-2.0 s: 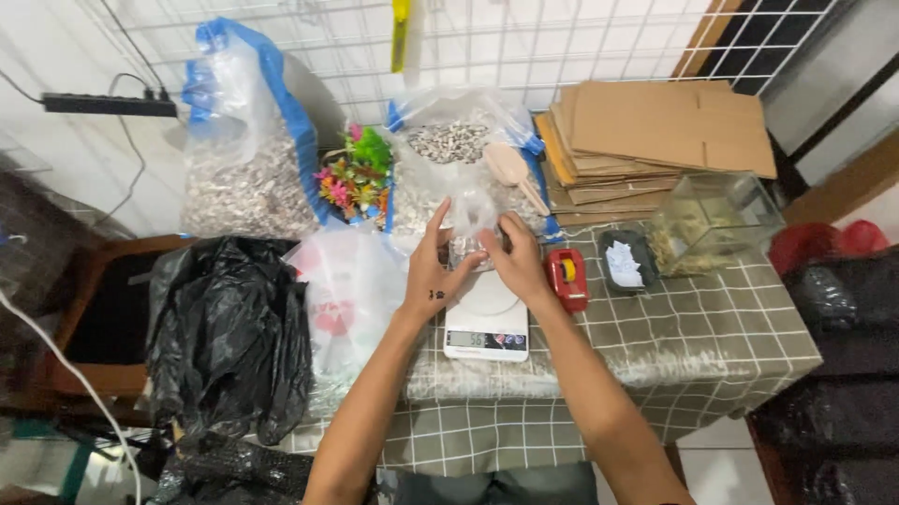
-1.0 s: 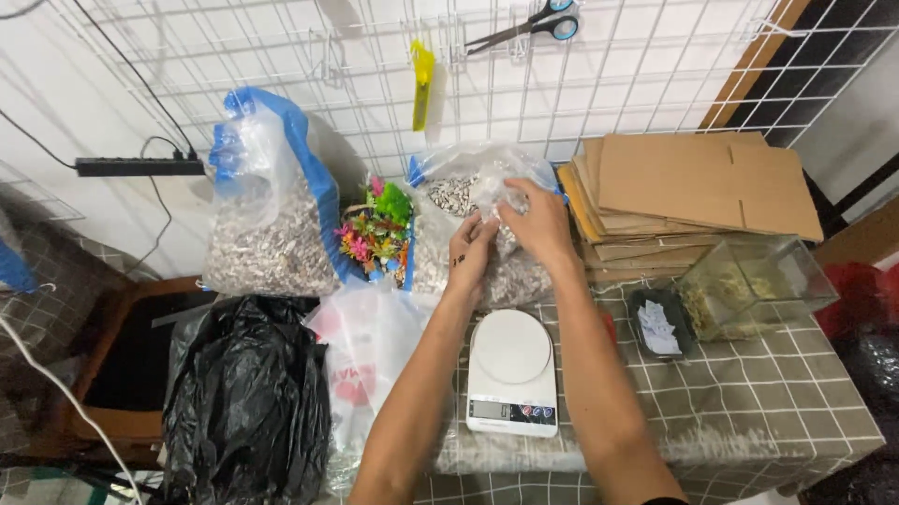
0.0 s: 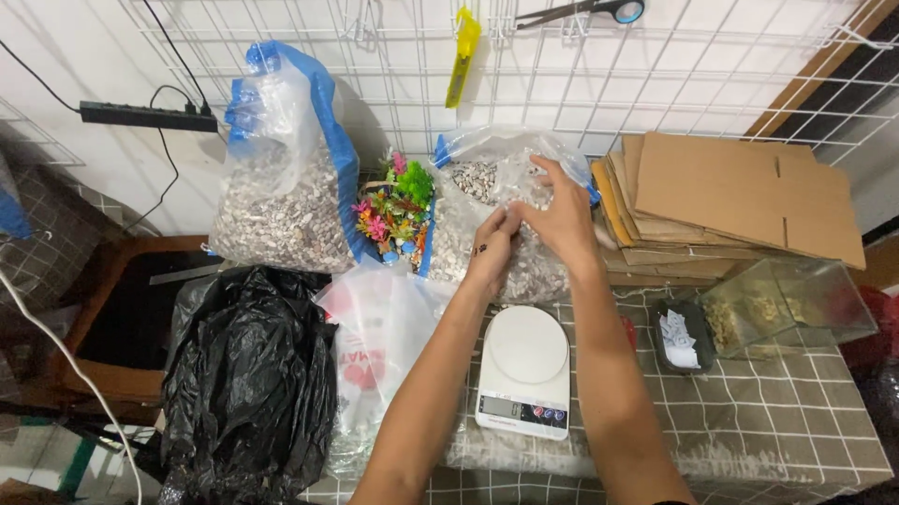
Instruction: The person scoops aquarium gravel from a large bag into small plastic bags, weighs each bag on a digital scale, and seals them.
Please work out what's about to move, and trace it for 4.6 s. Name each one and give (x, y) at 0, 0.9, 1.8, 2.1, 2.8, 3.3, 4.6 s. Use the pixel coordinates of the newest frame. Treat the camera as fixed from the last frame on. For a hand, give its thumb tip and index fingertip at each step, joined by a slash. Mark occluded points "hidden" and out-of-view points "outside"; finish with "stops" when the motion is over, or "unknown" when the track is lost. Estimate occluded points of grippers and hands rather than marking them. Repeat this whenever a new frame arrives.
small clear plastic bag of gravel: (523, 199) (519, 199) (545, 266) (532, 302) (526, 313) (529, 312) (535, 198)
left hand: (521, 209)/(524, 200) (516, 213)/(502, 205) (527, 273)/(524, 244) (512, 300)/(512, 292) (476, 282)/(492, 274) (519, 302)/(505, 270) (526, 206)/(515, 198)
right hand: (516, 212)/(533, 159) (517, 198)/(531, 156) (581, 261)/(579, 219) (556, 263)/(549, 236) (596, 248)/(568, 240) (545, 275)/(540, 300) (537, 197)/(556, 183)

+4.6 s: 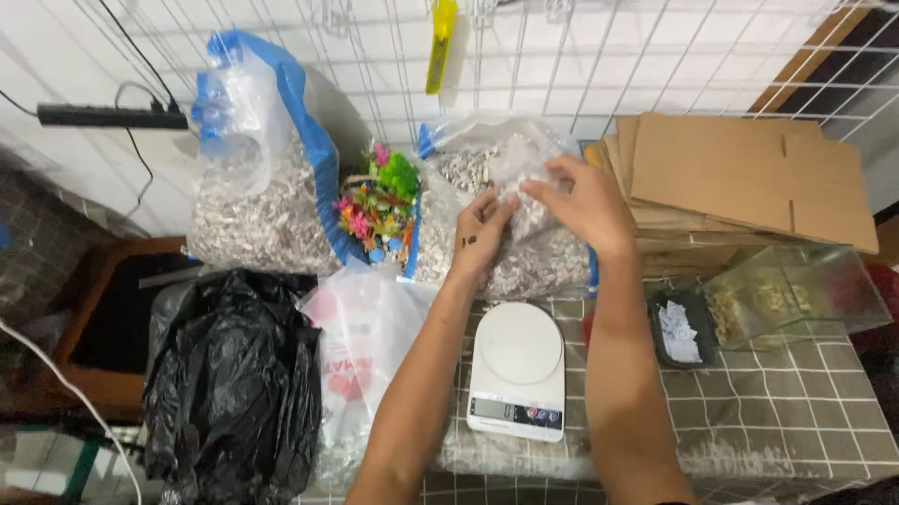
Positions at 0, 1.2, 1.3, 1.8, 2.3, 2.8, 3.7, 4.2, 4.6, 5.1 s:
small clear plastic bag of gravel: (521, 189) (509, 181) (507, 179) (508, 180) (504, 180) (507, 178) (530, 311) (512, 324) stops
pale pink plastic scoop: (574, 226) (574, 226) (574, 226) (574, 226) (574, 226) (574, 226) (574, 226) (574, 226) (574, 226) (569, 207)
left hand: (513, 197)/(503, 188) (499, 198)/(503, 185) (500, 196)/(505, 180) (499, 200)/(501, 184) (499, 194)/(490, 185) (504, 199)/(493, 180) (513, 330)/(506, 284) (473, 339)/(481, 288) (454, 271)/(463, 240) (461, 281)/(468, 259)
right hand: (523, 188)/(544, 172) (497, 183)/(518, 135) (489, 191)/(520, 139) (497, 185)/(519, 139) (503, 185)/(508, 146) (509, 193)/(516, 138) (541, 314)/(551, 266) (559, 322)/(571, 278) (592, 299)/(590, 275) (575, 234)/(585, 213)

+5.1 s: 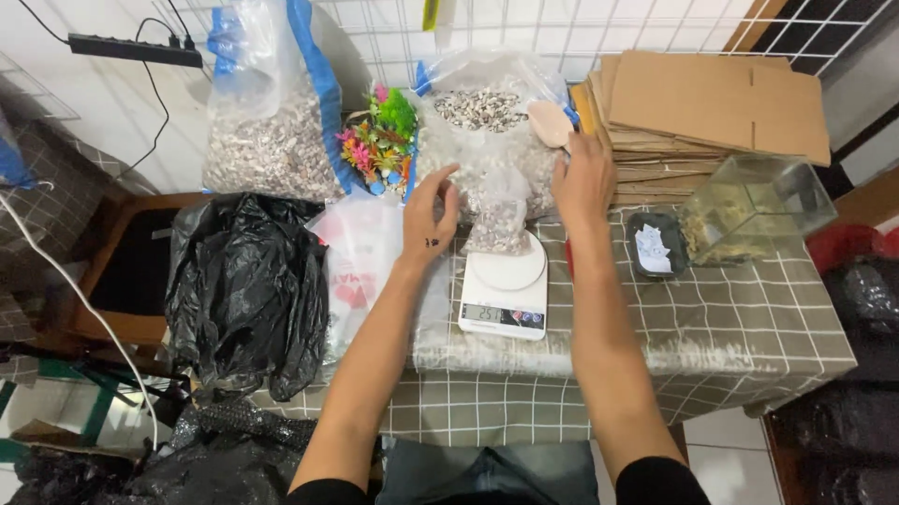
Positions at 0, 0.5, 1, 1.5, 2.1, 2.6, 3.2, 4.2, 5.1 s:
small clear plastic bag of gravel: (497, 217) (507, 218) (492, 223) (492, 224) (482, 220) (482, 226) (485, 233) (514, 262) (516, 236)
pale pink plastic scoop: (552, 126) (536, 146) (542, 143) (531, 171) (553, 128) (527, 149) (537, 185) (543, 241) (542, 221)
left hand: (454, 188)/(459, 166) (498, 217)/(501, 188) (483, 202)/(484, 171) (478, 205)/(481, 175) (464, 191)/(464, 166) (480, 184)/(480, 155) (489, 207)/(482, 200) (522, 300)/(524, 214) (513, 213)/(521, 210)
right hand: (559, 157)/(568, 137) (552, 177)/(555, 157) (545, 182)/(558, 145) (536, 201)/(543, 198) (543, 169)/(551, 156) (505, 202)/(521, 166) (533, 224)/(560, 206) (584, 214)/(582, 220) (583, 193)/(575, 206)

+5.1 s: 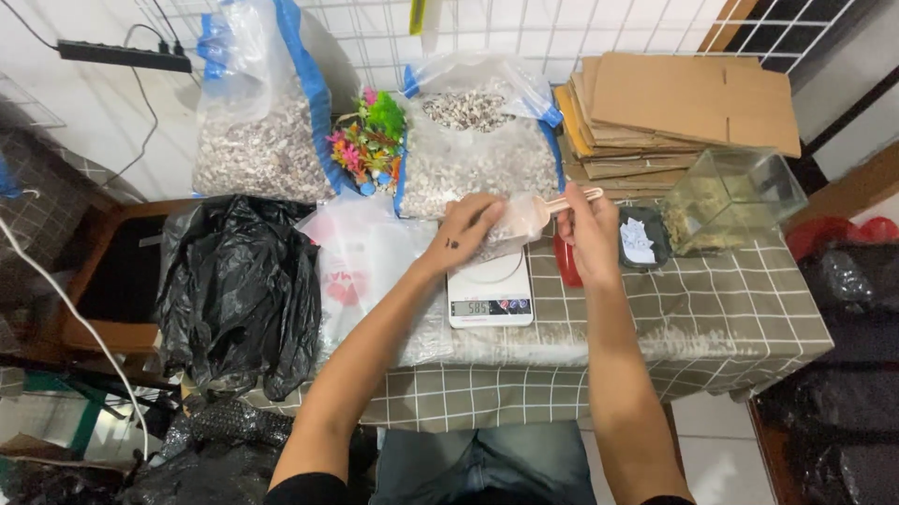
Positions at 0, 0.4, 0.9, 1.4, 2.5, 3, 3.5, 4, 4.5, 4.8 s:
small clear plastic bag of gravel: (506, 229) (483, 231) (491, 227) (491, 227) (490, 220) (484, 231) stops
pale pink plastic scoop: (531, 213) (556, 188) (521, 118) (567, 170) (504, 207) (535, 181) (519, 110) (549, 184) (514, 196) (501, 201)
left hand: (503, 207)/(511, 204) (466, 203)/(470, 204) (449, 200)/(464, 183) (464, 199)/(477, 198) (497, 251)/(488, 188) (470, 210)/(475, 202) (445, 183)/(456, 176) (460, 190)/(469, 183) (476, 204)/(488, 180) (477, 208)/(490, 168)
right hand: (570, 185)/(562, 199) (603, 166)/(596, 177) (541, 120)/(540, 114) (626, 123)/(606, 144) (523, 157)/(515, 180) (572, 140)/(558, 161) (529, 119)/(529, 112) (589, 125)/(570, 151) (531, 141)/(526, 169) (520, 149)/(516, 177)

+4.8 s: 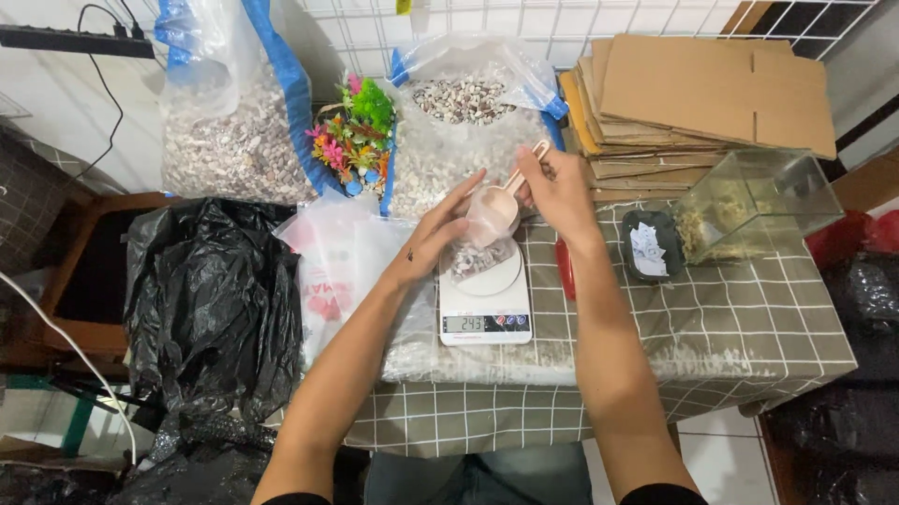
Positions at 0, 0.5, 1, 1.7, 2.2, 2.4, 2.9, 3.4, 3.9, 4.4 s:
pale pink plastic scoop: (497, 208) (505, 216) (505, 218) (546, 183) (514, 86) (527, 121) (565, 182) (514, 206) (504, 218) (500, 212)
left hand: (469, 218)/(485, 172) (463, 260)/(487, 195) (486, 259)/(486, 193) (458, 214)/(471, 178) (421, 187)/(438, 165) (411, 184)/(430, 161) (402, 182)/(423, 157) (478, 224)/(480, 199) (495, 269)/(489, 197) (497, 257)/(491, 190)
right hand: (518, 149)/(514, 181) (525, 151)/(524, 182) (521, 156)/(520, 183) (582, 139)/(574, 158) (526, 90)/(523, 80) (565, 119)/(557, 117) (627, 119)/(599, 148) (542, 135)/(529, 170) (520, 147)/(513, 183) (530, 150)/(516, 179)

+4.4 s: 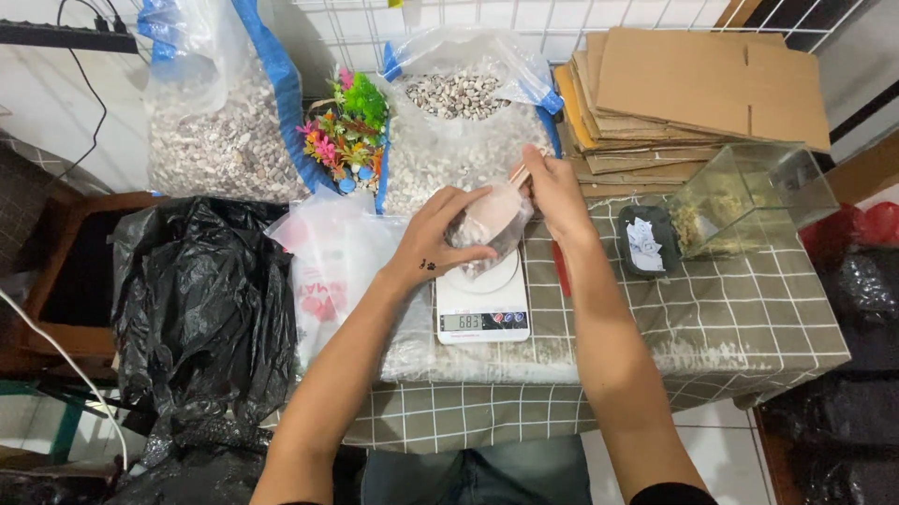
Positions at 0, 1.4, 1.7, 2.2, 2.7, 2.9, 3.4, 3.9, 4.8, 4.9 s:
pale pink plastic scoop: (497, 209) (543, 150) (559, 184) (515, 203) (501, 213) (507, 207) (552, 182) (578, 168) (513, 81) (527, 87)
left hand: (495, 255)/(488, 187) (435, 188)/(443, 185) (442, 196)/(450, 190) (463, 230)/(474, 204) (490, 261)/(483, 192) (488, 254)/(486, 193) (462, 229)/(471, 221) (435, 187)/(447, 188) (424, 179)/(431, 174) (422, 177)/(431, 171)
right hand: (527, 146)/(513, 175) (609, 113)/(579, 132) (615, 116)/(591, 151) (535, 136)/(526, 170) (522, 146)/(505, 178) (541, 140)/(521, 173) (607, 130)/(579, 156) (658, 128)/(625, 147) (527, 122)/(526, 98) (539, 122)/(538, 104)

